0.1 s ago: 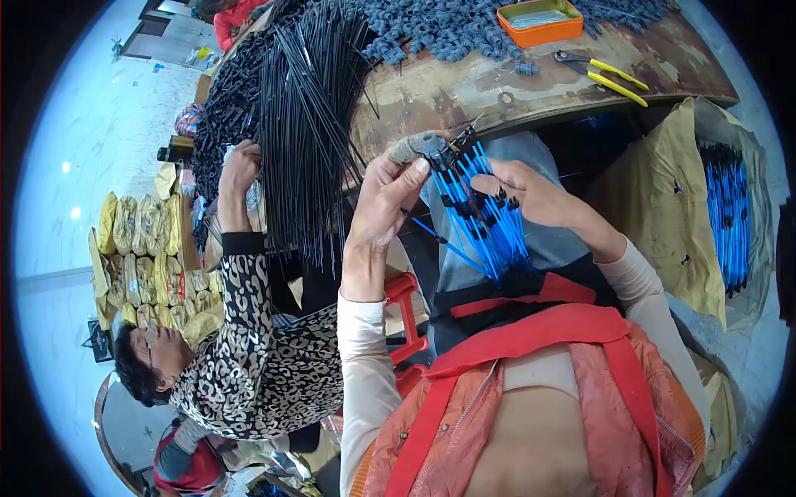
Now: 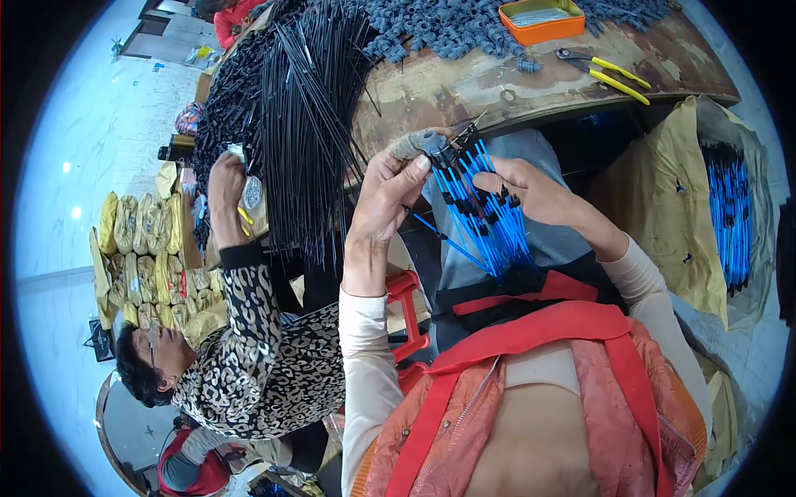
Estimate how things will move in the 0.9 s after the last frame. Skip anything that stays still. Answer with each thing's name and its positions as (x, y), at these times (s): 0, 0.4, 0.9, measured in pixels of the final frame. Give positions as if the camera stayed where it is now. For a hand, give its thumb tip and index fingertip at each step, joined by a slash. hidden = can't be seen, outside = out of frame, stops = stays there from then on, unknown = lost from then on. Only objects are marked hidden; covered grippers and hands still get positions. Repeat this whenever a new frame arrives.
bundle of blue umbrella ribs with grey hub: (480, 207) (476, 211) (483, 234)
left hand: (430, 160)/(441, 135) (428, 161)/(440, 139) (441, 197)/(443, 164)
right hand: (474, 183)/(466, 190) (470, 184)/(465, 189) (483, 220)/(479, 223)

